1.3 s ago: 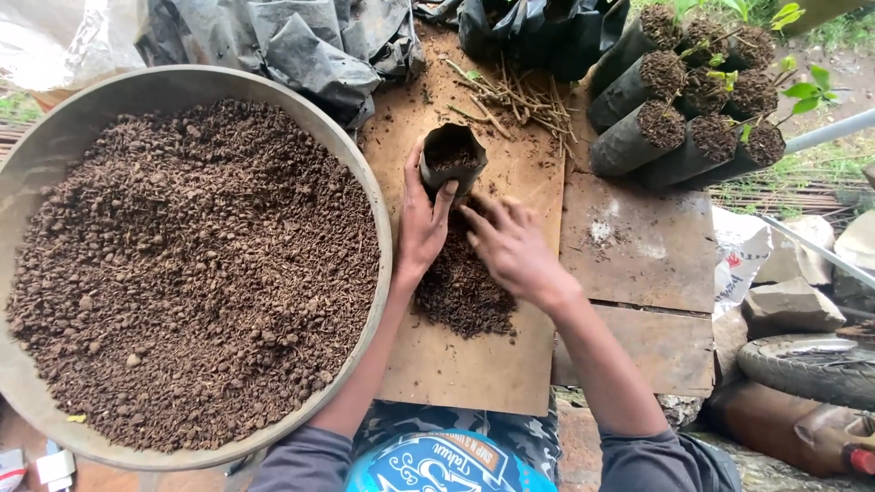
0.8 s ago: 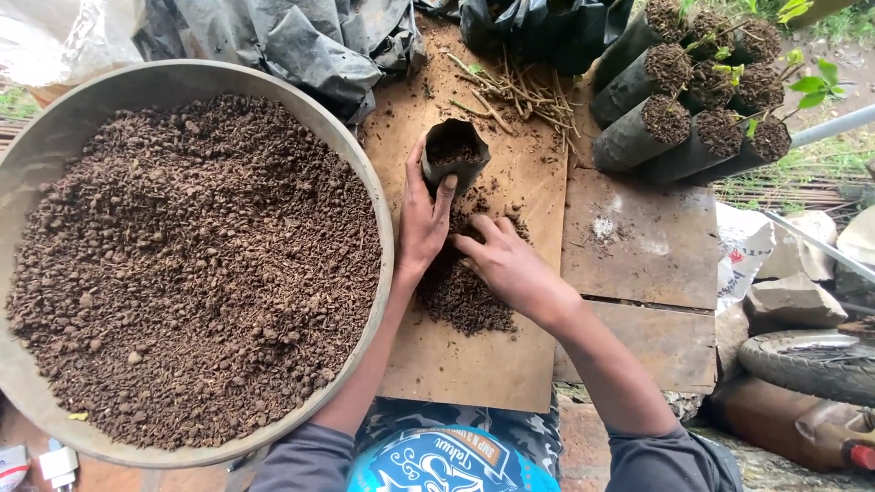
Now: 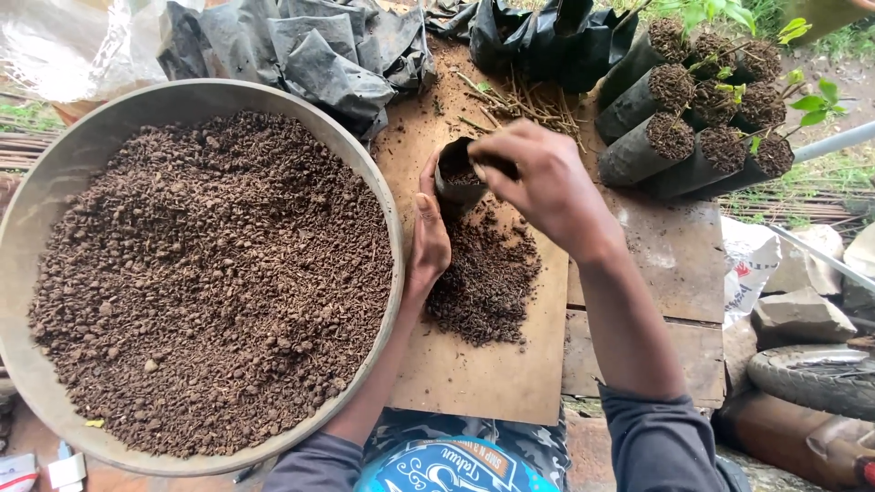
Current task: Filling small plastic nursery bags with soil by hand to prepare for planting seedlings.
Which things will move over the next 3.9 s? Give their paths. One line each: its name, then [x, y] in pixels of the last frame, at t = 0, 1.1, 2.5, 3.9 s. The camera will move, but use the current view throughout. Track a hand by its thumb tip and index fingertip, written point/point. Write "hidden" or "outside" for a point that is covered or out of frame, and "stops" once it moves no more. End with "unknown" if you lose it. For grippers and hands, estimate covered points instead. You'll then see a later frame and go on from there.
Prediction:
right hand: [487, 169]/[473, 153] [492, 190]/[452, 166] [440, 200]/[483, 148] [467, 294]/[459, 277]

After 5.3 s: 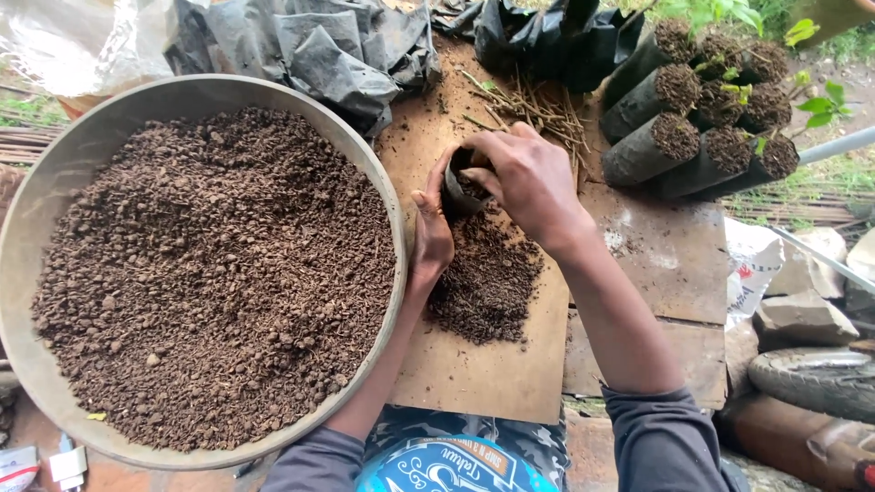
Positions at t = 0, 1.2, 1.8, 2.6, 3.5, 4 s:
small black plastic nursery bag: [466, 182] [472, 170] [472, 173] [471, 175] [478, 176] [483, 170]
left hand: [410, 196]/[456, 145] [495, 205]/[440, 141] [492, 205]/[449, 150] [491, 208]/[448, 151] [439, 193]/[443, 141] [420, 198]/[442, 146]
right hand: [473, 167]/[466, 144] [494, 321]/[480, 278] [492, 287]/[477, 270] [482, 176]/[468, 152] [477, 215]/[502, 133] [456, 206]/[494, 145]

